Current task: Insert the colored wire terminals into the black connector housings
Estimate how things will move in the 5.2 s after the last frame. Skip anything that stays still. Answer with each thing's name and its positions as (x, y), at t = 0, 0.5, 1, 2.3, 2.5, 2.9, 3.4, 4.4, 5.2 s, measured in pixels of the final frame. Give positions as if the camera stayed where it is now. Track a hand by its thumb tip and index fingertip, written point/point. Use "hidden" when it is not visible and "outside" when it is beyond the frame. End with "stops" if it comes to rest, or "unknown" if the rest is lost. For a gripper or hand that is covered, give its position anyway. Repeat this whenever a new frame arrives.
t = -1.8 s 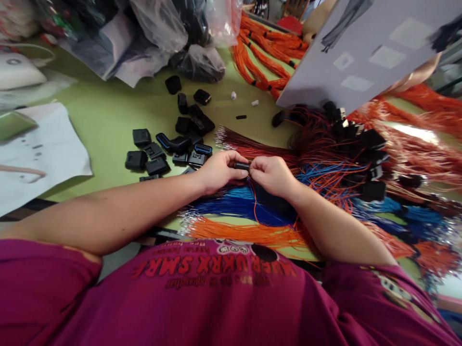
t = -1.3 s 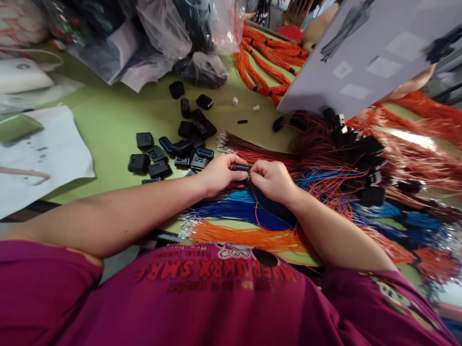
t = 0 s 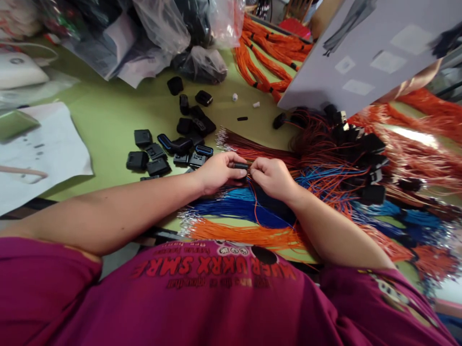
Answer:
dark brown wire: (250, 168) (250, 168) (252, 166) (257, 164) (257, 166) stops
left hand: (246, 176)/(244, 165) (247, 176)/(245, 165) (249, 173)/(248, 161) (247, 168)/(252, 159) (248, 168)/(252, 158) (247, 169)/(251, 158) (250, 173)/(252, 161) stops
right hand: (253, 171)/(251, 177) (254, 171)/(252, 176) (253, 169)/(254, 174) (260, 164)/(256, 167) (261, 170)/(259, 177) (261, 169)/(262, 178) (261, 172)/(264, 183) (266, 173)/(265, 182) (265, 172)/(265, 181)

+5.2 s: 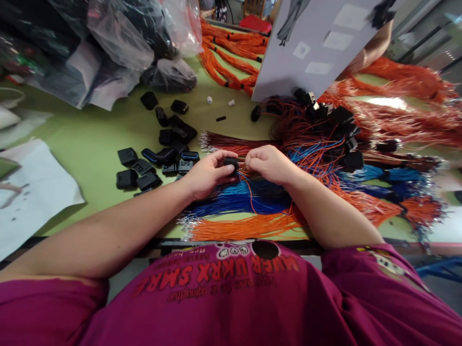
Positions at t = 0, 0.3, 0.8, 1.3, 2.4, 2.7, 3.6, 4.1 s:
right hand: (250, 163)/(252, 171) (249, 165)/(251, 172) (243, 164)/(242, 167) (244, 165)/(241, 170) stops

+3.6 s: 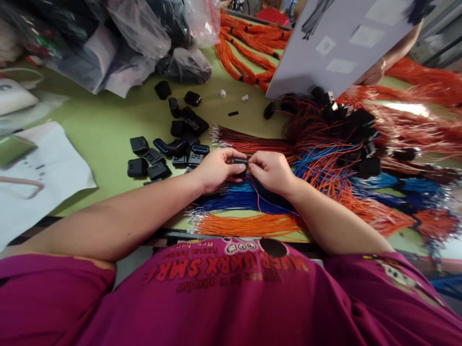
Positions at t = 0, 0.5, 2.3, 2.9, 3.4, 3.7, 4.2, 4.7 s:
black connector housing with blue insert: (201, 149) (201, 149) (201, 149) (201, 161) (199, 166) (197, 170) (199, 195) (202, 221)
black connector housing: (196, 159) (196, 159) (196, 159) (190, 171) (184, 183) (180, 192) (183, 216) (185, 247)
left hand: (247, 169)/(246, 159) (247, 168)/(246, 158) (242, 206)/(254, 180) (189, 163)/(207, 157) unknown
right hand: (252, 165)/(248, 169) (252, 164)/(249, 168) (347, 120)/(385, 96) (332, 161)/(334, 129) (240, 228)/(242, 229) (248, 226)/(246, 230) (231, 223)/(232, 225) (222, 252)/(209, 253)

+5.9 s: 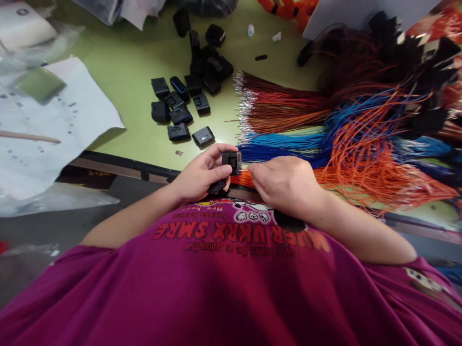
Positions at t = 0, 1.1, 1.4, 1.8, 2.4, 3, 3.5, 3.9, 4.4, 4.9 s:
black connector housing with blue insert: (232, 162) (235, 166) (234, 168) (235, 168) (236, 169) (237, 169) (234, 165) (237, 173) stops
left hand: (234, 168)/(236, 152) (242, 173)/(237, 158) (241, 175)/(239, 158) (241, 174)/(238, 159) (242, 177)/(239, 161) (242, 177)/(239, 161) (239, 172)/(238, 156) (240, 179)/(241, 165) stops
right hand: (254, 175)/(260, 179) (252, 175)/(252, 182) (250, 177)/(252, 184) (253, 177)/(252, 183) (248, 178)/(252, 185) (249, 177)/(252, 185) (261, 165)/(259, 170) (270, 157)/(269, 160) (272, 155)/(269, 158) (294, 138)/(290, 143)

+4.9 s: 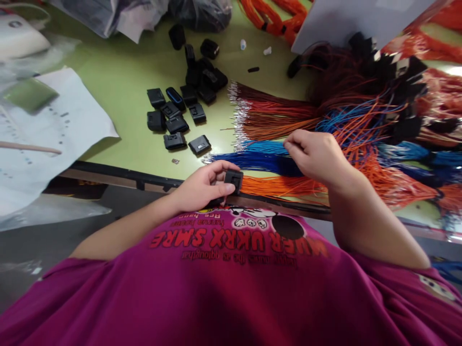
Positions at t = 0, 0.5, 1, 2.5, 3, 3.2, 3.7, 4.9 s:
black connector housing with blue insert: (233, 182) (231, 174) (232, 174) (233, 176) (234, 178) (233, 179) (234, 177) (260, 136)
black connector housing: hidden (214, 197) (215, 197) hidden hidden hidden (219, 199) (238, 158)
dark blue wire: (280, 154) (238, 181) (245, 177) (244, 178) (244, 179) (244, 178) (245, 179) hidden
left hand: (237, 187)/(237, 173) (234, 180)/(236, 164) (234, 179)/(236, 164) (238, 184)/(235, 168) (239, 186)/(235, 169) (239, 185)/(236, 169) (240, 184)/(235, 169) (262, 146)/(266, 132)
right hand: (288, 145)/(284, 150) (244, 185)/(237, 191) (251, 182)/(253, 186) (248, 182)/(249, 189) (249, 184)/(252, 192) (246, 183)/(251, 191) (248, 183)/(251, 193) (289, 128)/(282, 130)

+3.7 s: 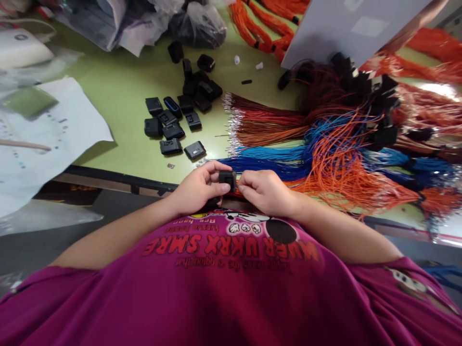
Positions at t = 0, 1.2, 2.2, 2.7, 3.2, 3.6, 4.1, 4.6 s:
black connector housing with blue insert: (227, 181) (251, 142) (252, 138) (250, 142) stops
black connector housing: (212, 202) (230, 162) (235, 156) hidden hidden hidden hidden hidden
light blue wire: hidden (273, 131) (264, 145) (259, 149) stops
left hand: (233, 187)/(229, 173) (253, 152)/(257, 138) (257, 143)/(257, 132) (255, 149)/(256, 136) stops
right hand: (240, 187)/(244, 196) (278, 135)/(272, 137) (271, 147)/(272, 157) (263, 152)/(265, 162) (264, 151)/(262, 158) stops

